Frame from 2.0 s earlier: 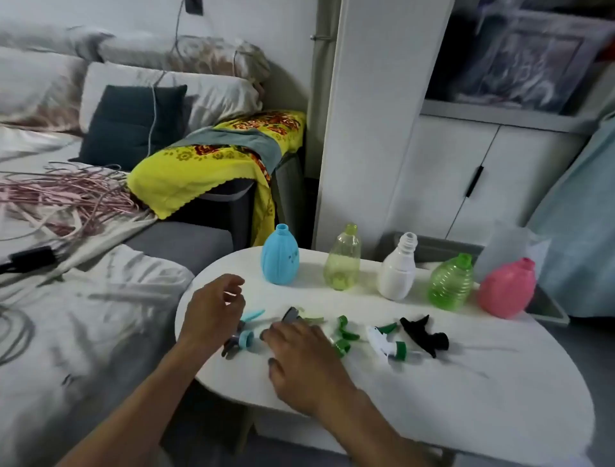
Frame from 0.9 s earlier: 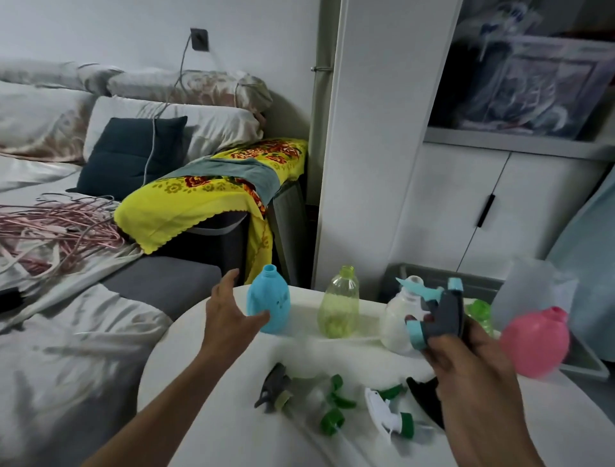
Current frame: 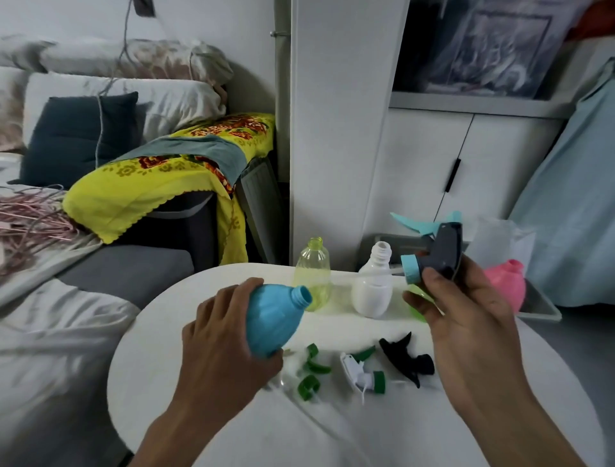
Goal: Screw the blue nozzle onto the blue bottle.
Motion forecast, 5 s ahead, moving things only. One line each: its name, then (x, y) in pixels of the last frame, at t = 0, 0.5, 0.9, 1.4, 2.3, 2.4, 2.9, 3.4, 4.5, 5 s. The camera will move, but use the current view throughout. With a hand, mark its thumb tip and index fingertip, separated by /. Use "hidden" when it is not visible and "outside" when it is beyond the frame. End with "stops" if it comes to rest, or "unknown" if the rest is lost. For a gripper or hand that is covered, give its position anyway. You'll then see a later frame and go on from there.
blue bottle: (272, 316) (283, 319) (302, 323) (310, 329) (319, 339) (313, 337) (311, 341) (313, 347) (321, 355) (339, 387)
blue and gray spray nozzle: (441, 250) (465, 255) (437, 267) (382, 294) (389, 313) (382, 313) (381, 341) (383, 348) (407, 383) (392, 278)
left hand: (281, 359)/(263, 284) (292, 360)/(274, 288) (308, 365)/(292, 291) (314, 375)/(304, 296) (320, 384)/(311, 302) (318, 384)/(309, 301) (310, 386)/(310, 304) (311, 397)/(317, 309) (323, 408)/(327, 318) (352, 388)/(355, 347)
right hand: (425, 275)/(423, 247) (451, 277)/(451, 255) (421, 295)/(421, 266) (370, 324)/(370, 289) (349, 342)/(375, 273) (346, 362)/(367, 278) (356, 356)/(359, 330) (369, 348)/(363, 329) (376, 310)/(369, 320) (380, 307)/(360, 299)

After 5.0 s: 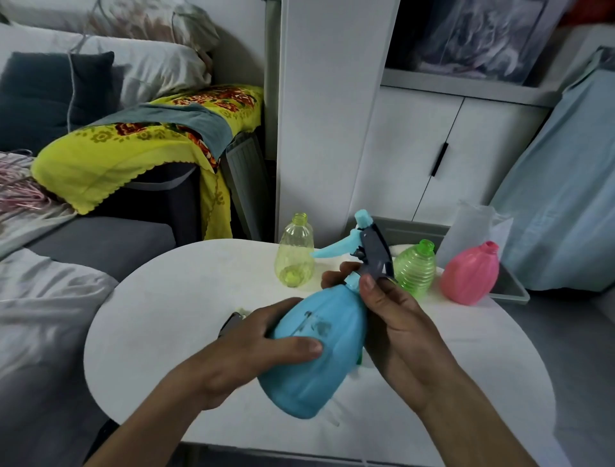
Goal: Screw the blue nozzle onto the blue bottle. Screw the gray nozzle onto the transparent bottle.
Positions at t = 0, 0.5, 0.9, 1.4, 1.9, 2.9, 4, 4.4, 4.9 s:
blue bottle: (315, 351) (318, 363) (321, 353) (326, 342) (253, 268) (205, 254) stops
blue and gray spray nozzle: (372, 249) (381, 252) (376, 243) (372, 242) (262, 202) (200, 204) stops
transparent yellowish bottle: (295, 252) (295, 252) (295, 252) (295, 252) (295, 252) (295, 252) (300, 244) (260, 271) (262, 276)
gray and pale green spray nozzle: (232, 324) (232, 324) (232, 324) (232, 324) (232, 324) (224, 331) (451, 207) (472, 216) (450, 215)
left hand: (328, 352)/(333, 316) (323, 355)/(341, 336) (326, 344)/(342, 320) (328, 329)/(337, 304) (275, 301)/(236, 234) (188, 319)/(178, 315) (315, 255)/(291, 227) (269, 304)/(245, 253) (268, 308)/(247, 256)
right hand: (359, 278)/(340, 270) (373, 278)/(341, 262) (372, 270)/(349, 264) (366, 262)/(347, 263) (292, 273)/(297, 260) (227, 353)/(232, 328) (437, 243)/(452, 211) (450, 242)/(464, 208) (439, 241)/(453, 207)

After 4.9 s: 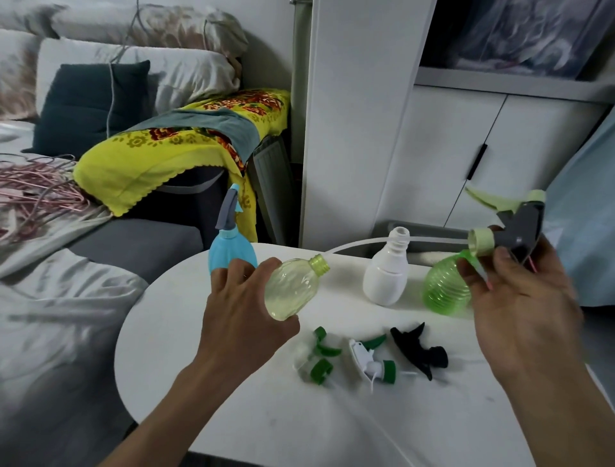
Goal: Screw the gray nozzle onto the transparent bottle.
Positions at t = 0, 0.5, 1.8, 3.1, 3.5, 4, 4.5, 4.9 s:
transparent yellowish bottle: (292, 287) (321, 301) (320, 314) (327, 308) (327, 306) (328, 309) stops
gray and pale green spray nozzle: (517, 228) (434, 253) (404, 290) (406, 273) stops
left hand: (296, 319)/(276, 264) (323, 334)/(310, 270) (321, 355)/(319, 281) (332, 344)/(318, 274) (332, 345)/(317, 274) (335, 347)/(322, 275) stops
right hand: (491, 255)/(508, 217) (415, 280)/(417, 243) (376, 313)/(377, 274) (366, 285)/(394, 236) (362, 288)/(394, 235) (360, 290)/(399, 235) stops

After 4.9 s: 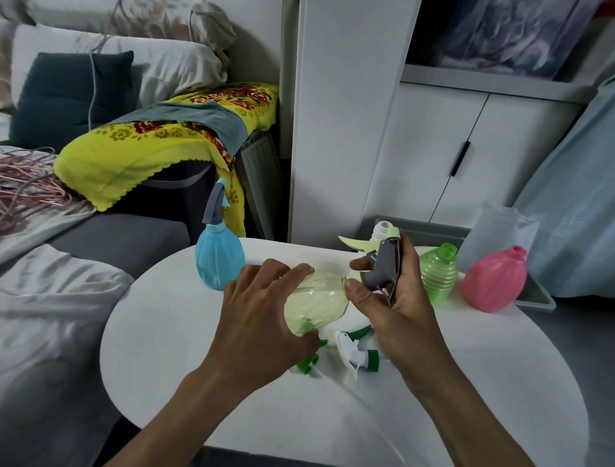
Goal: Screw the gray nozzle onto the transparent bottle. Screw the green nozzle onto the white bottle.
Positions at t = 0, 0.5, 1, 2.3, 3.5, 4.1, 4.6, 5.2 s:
transparent yellowish bottle: (314, 302) (334, 352) (338, 357) (349, 364) (296, 254) stops
gray and pale green spray nozzle: (383, 264) (379, 245) (384, 248) (404, 257) (301, 198) stops
white bottle: (372, 248) (372, 248) (372, 248) (372, 248) (372, 248) (372, 248) (396, 259) (388, 265)
green and clear spray nozzle: (307, 359) (307, 359) (307, 359) (307, 359) (307, 359) (306, 338) (537, 228) (574, 218)
left hand: (321, 338)/(305, 270) (361, 366)/(362, 312) (366, 363)/(364, 314) (382, 392)/(364, 345) (313, 268)/(286, 238) (274, 288)/(262, 265) (381, 287)/(357, 248) (370, 313)/(349, 267)
right hand: (345, 283)/(386, 226) (367, 275)/(373, 235) (369, 264)/(344, 255) (357, 267)/(383, 304) (336, 307)/(344, 298) (308, 346)/(315, 332) (504, 242)/(511, 230) (538, 232)/(540, 217)

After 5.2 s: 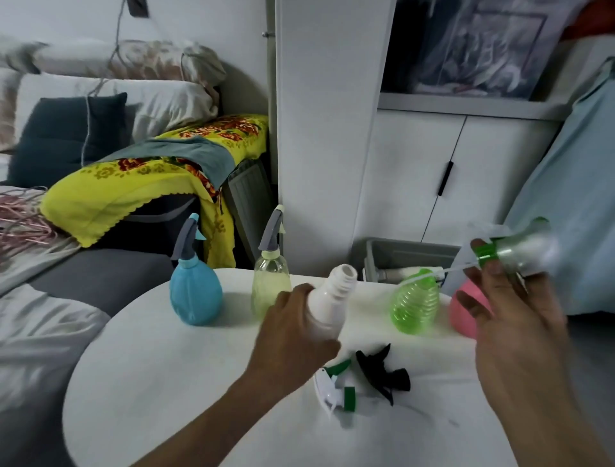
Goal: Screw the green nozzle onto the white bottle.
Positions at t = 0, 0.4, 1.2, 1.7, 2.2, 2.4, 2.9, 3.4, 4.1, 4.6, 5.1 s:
white bottle: (326, 308) (257, 364) (267, 354) (265, 352) (242, 353) (244, 360) (247, 364) (248, 364) (255, 369) (260, 378) (257, 371)
green and clear spray nozzle: (521, 250) (473, 264) (406, 274) (341, 309) (327, 352) (332, 360) (333, 367) (335, 373) (342, 390) (348, 412) (357, 338)
left hand: (340, 349)/(318, 300) (264, 409)/(246, 341) (278, 398)/(253, 330) (259, 400)/(249, 325) (233, 397)/(237, 320) (234, 402)/(243, 326) (238, 405)/(247, 327) (239, 400)/(249, 325) (244, 406)/(254, 330) (248, 413)/(259, 334) (265, 423)/(265, 336)
right hand: (493, 264)/(497, 246) (452, 269)/(447, 260) (388, 291)/(386, 273) (310, 329)/(339, 287) (308, 362)/(320, 335) (311, 379)/(316, 348) (305, 378)/(315, 339) (305, 388)/(314, 332) (311, 372)/(319, 330) (314, 376)/(315, 345) (374, 309)/(339, 314)

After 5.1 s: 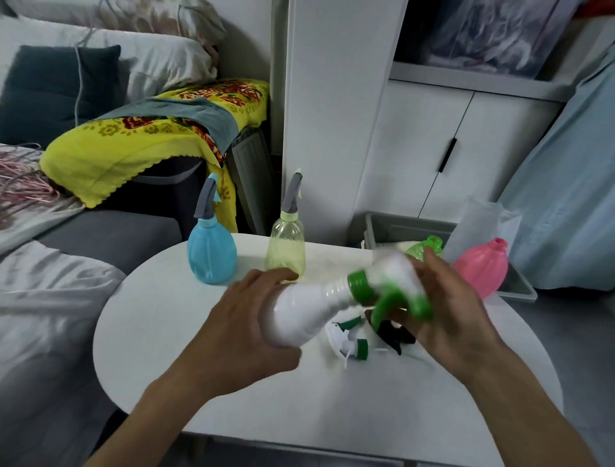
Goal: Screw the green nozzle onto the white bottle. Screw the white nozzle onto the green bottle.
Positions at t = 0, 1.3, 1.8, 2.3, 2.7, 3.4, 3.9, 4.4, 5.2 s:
white bottle: (299, 312) (362, 365) (365, 337) (360, 347) (362, 334) (349, 251) (352, 257) (358, 258) (358, 258)
green and clear spray nozzle: (394, 282) (438, 255) (442, 256) (439, 259) (433, 255) (364, 192) (368, 206) stops
green ribbed bottle: (423, 253) (423, 253) (423, 253) (423, 253) (423, 253) (423, 253) (423, 253) (425, 262) (397, 292)
left hand: (304, 358)/(301, 284) (371, 403)/(372, 328) (373, 408)/(360, 305) (367, 415)/(359, 317) (372, 402)/(348, 305) (320, 317)/(308, 279) (326, 326)/(318, 290) (335, 330)/(329, 292) (359, 360)/(330, 278)
right hand: (405, 260)/(370, 265) (391, 268)/(408, 287) (383, 263)/(385, 269) (370, 274)/(392, 287) (371, 267)/(377, 277) (337, 239)/(351, 230) (340, 247)/(356, 239) (426, 239)/(438, 244) (364, 279)/(379, 250)

